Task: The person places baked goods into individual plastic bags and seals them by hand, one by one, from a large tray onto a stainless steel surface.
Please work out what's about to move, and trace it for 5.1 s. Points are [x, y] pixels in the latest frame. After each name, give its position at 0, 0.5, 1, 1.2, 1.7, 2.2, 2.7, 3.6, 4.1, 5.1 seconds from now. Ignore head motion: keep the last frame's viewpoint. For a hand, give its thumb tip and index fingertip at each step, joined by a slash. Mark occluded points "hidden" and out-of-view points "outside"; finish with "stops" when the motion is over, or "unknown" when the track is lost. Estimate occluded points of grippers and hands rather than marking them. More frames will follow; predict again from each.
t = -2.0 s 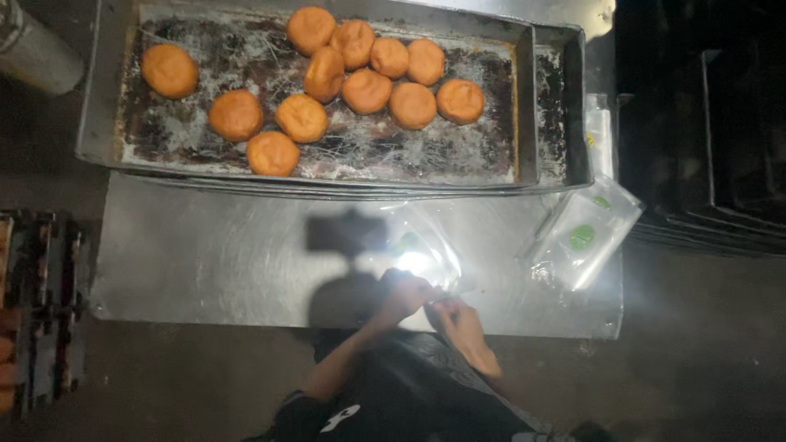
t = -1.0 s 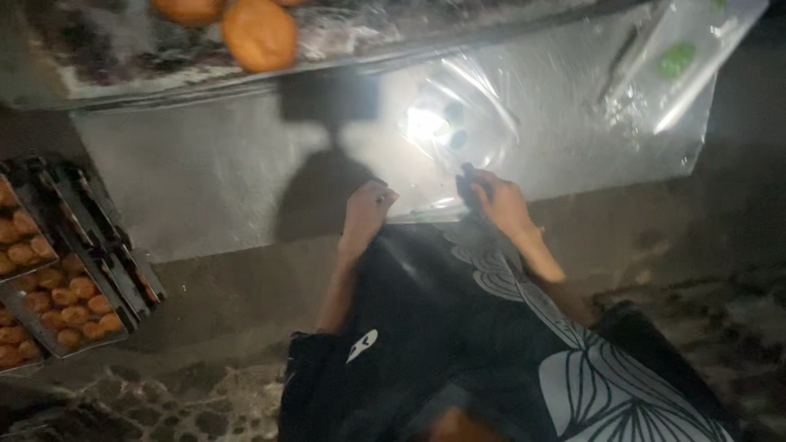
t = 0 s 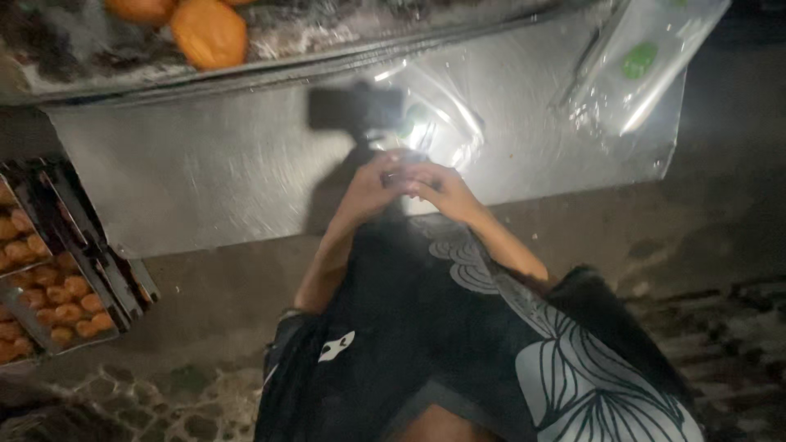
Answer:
round golden bun: outside outside outside outside [317, 93] [358, 95] hidden hidden hidden hidden
clear plastic bag with green label: [424, 135] [415, 149] [414, 120] [284, 129] [160, 159] [353, 96] hidden hidden hidden hidden
clear plastic bag with green label: hidden hidden hidden hidden hidden hidden [459, 139] [462, 79] [208, 169] hidden
left hand: [403, 175]/[396, 154] [396, 182]/[397, 172] [419, 172]/[420, 154] [286, 147]/[272, 121] [201, 158]/[172, 131] [387, 136]/[371, 105] [447, 143]/[447, 126] [458, 151]/[454, 132] [266, 135]/[241, 114] [451, 184]/[451, 173]
right hand: [410, 194]/[402, 181] [435, 164]/[439, 153] [425, 136]/[405, 111] [311, 168]/[296, 126] [323, 91]/[317, 59] [385, 118]/[394, 74] [452, 180]/[439, 177] [462, 109]/[444, 92] [400, 8]/outside unknown

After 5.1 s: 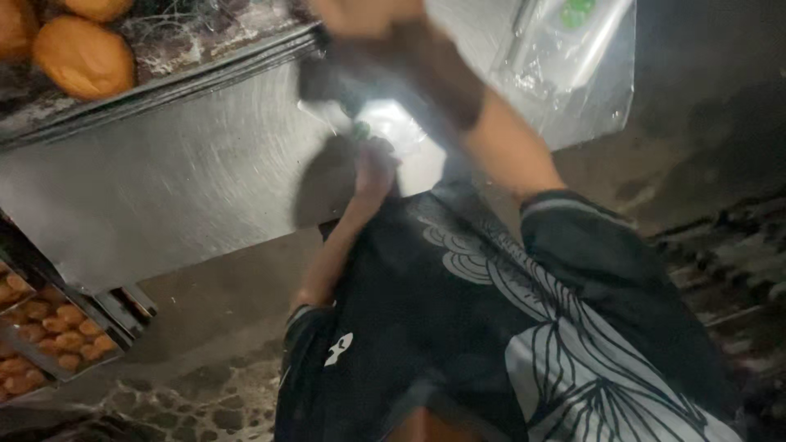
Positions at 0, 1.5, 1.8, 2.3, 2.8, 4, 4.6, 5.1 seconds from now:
round golden bun: hidden hidden [258, 124] [245, 104] hidden hidden hidden hidden
round golden bun: hidden hidden hidden hidden hidden hidden [288, 136] outside
clear plastic bag with green label: [359, 126] [118, 170] [155, 175] [234, 105] hidden hidden hidden hidden
clear plastic bag with green label: hidden hidden hidden hidden [373, 107] [107, 188] [227, 69] outside
left hand: [398, 160]/[395, 149] [134, 190]/[116, 158] [153, 190]/[136, 155] [287, 138]/[288, 120] [413, 122]/[415, 120] [137, 183]/[115, 172] [323, 94]/[275, 103] [395, 149]/[393, 143]

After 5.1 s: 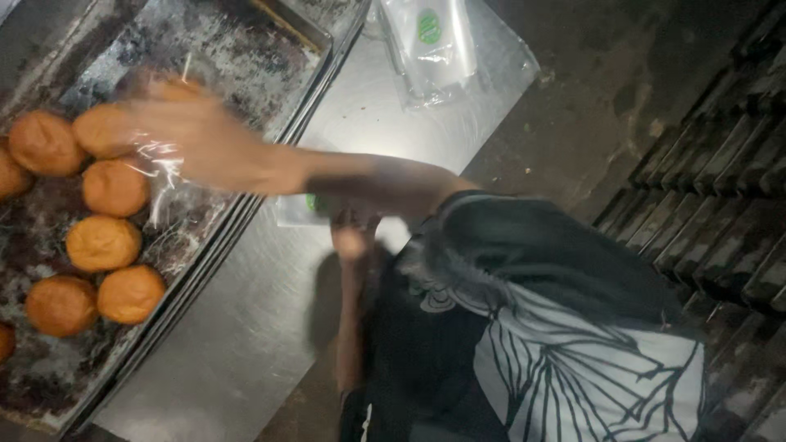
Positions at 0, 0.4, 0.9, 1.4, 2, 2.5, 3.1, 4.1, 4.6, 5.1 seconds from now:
round golden bun: [115, 188] [115, 188] [115, 188] [76, 190] [108, 379] hidden hidden hidden hidden hidden
round golden bun: [5, 341] [5, 341] [5, 341] [5, 341] [5, 341] [5, 341] hidden [4, 366] [107, 414] hidden
clear plastic bag with green label: hidden [328, 203] [245, 218] outside [156, 320] hidden hidden hidden hidden hidden
clear plastic bag with green label: hidden hidden hidden hidden hidden [318, 196] [325, 182] outside [147, 372] hidden
left hand: [362, 219]/[358, 215] [350, 227]/[349, 224] [309, 244]/[299, 243] [163, 419]/[147, 412] [208, 310]/[216, 278] [358, 210]/[352, 204] [349, 190]/[345, 184] outside [183, 394]/[158, 373] [360, 221]/[356, 214]
right hand: [133, 149]/[105, 133] [374, 251]/[364, 235] [278, 213]/[259, 211] [140, 197]/[108, 158] [216, 327]/[201, 303] [307, 230]/[295, 217] [367, 176]/[344, 166] [104, 312]/[56, 322] [211, 365]/[171, 338] [286, 283]/[259, 258]

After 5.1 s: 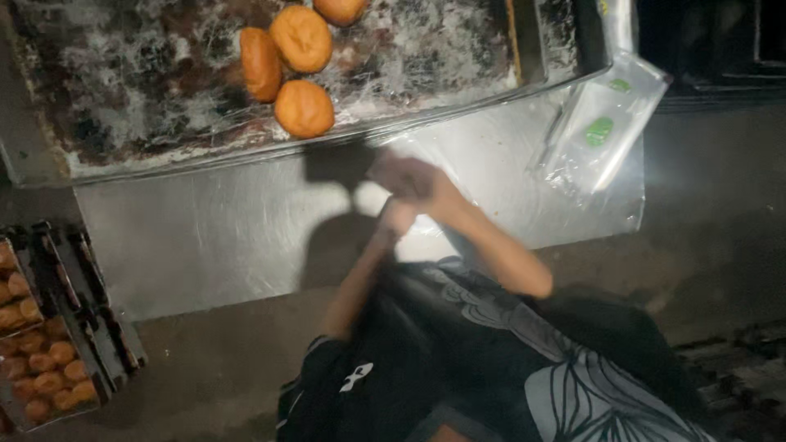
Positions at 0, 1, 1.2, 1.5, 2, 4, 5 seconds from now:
round golden bun: [259, 64] [259, 64] [227, 55] [209, 190] [334, 130] hidden hidden
round golden bun: [303, 108] [303, 108] [303, 108] [303, 108] [303, 108] [228, 166] hidden
clear plastic bag with green label: hidden [210, 199] [151, 225] [164, 186] [349, 136] hidden hidden
left hand: [420, 206]/[421, 199] [229, 195]/[225, 172] [149, 231]/[146, 211] [159, 211]/[165, 189] [382, 212]/[381, 200] [271, 213]/[249, 196] [400, 203]/[397, 195]
right hand: [390, 198]/[381, 161] [270, 163]/[241, 136] [248, 53]/[192, 27] [231, 197]/[230, 147] [330, 95]/[327, 87] [244, 191]/[267, 150] [405, 199]/[403, 188]

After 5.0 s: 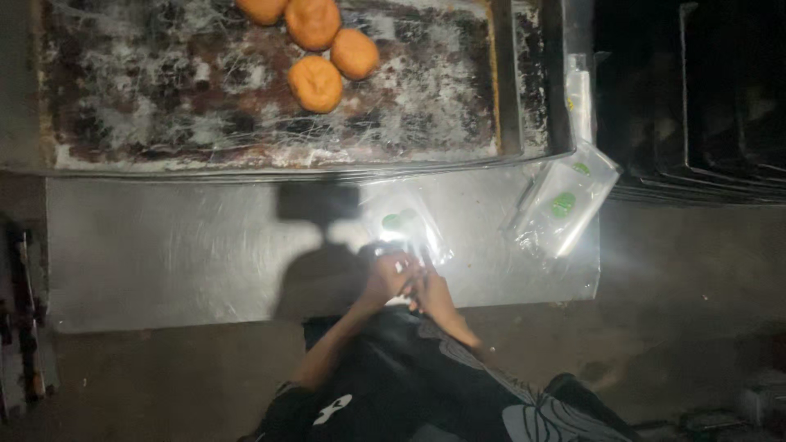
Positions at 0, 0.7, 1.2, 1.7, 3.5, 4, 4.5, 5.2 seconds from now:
round golden bun: [316, 83] [360, 102] [288, 232] [327, 179] hidden hidden hidden hidden
round golden bun: [262, 7] [262, 7] [262, 7] hidden [149, 144] [178, 188] hidden hidden
clear plastic bag with green label: [398, 233] [137, 277] [216, 240] [312, 187] hidden hidden hidden hidden
clear plastic bag with green label: hidden hidden hidden hidden [26, 267] [200, 184] hidden hidden
clear plastic bag with green label: hidden hidden hidden hidden hidden hidden [331, 231] [306, 209]
left hand: [415, 272]/[413, 264] [153, 297]/[146, 272] [238, 260]/[232, 235] [352, 235]/[356, 222] [48, 270]/[47, 244] [243, 222]/[246, 203] [324, 250]/[331, 240] [323, 245]/[320, 231]
right hand: [419, 269]/[418, 258] [318, 134]/[328, 104] [263, 286]/[247, 273] [344, 183]/[343, 167] [185, 137]/[183, 134] [222, 217]/[233, 196] [301, 234]/[312, 221] [324, 206]/[320, 195]

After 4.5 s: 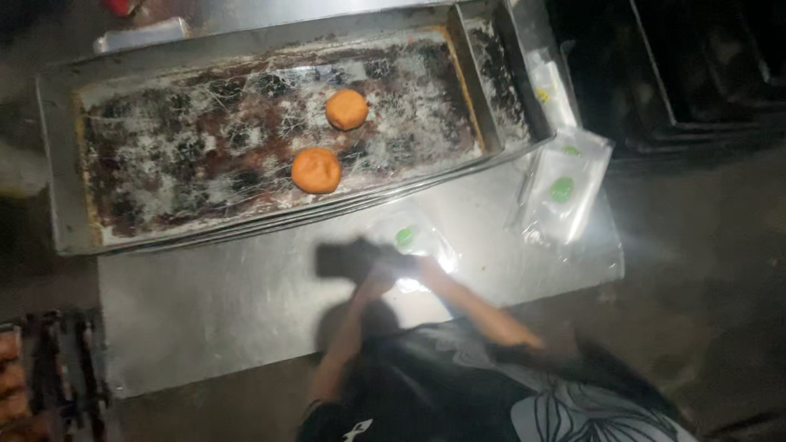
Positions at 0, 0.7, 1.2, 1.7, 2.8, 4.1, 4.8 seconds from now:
round golden bun: [316, 169] [316, 169] [287, 155] [234, 247] hidden hidden hidden
round golden bun: [346, 109] [346, 109] [346, 109] [346, 109] [346, 109] [346, 109] [300, 95]
clear plastic bag with green label: [405, 242] [380, 225] [174, 284] [234, 241] hidden hidden hidden
clear plastic bag with green label: hidden hidden hidden hidden [410, 232] [382, 248] [120, 332]
left hand: [404, 261]/[406, 251] [406, 256]/[400, 243] [173, 296]/[176, 269] [254, 255]/[260, 235] [390, 245]/[392, 239] [368, 265]/[370, 262] [129, 349]/[115, 331]
right hand: [379, 252]/[384, 237] [398, 218]/[388, 209] [283, 171]/[293, 132] [263, 265]/[262, 225] [426, 278]/[432, 267] [381, 272]/[373, 262] [290, 115]/[305, 80]

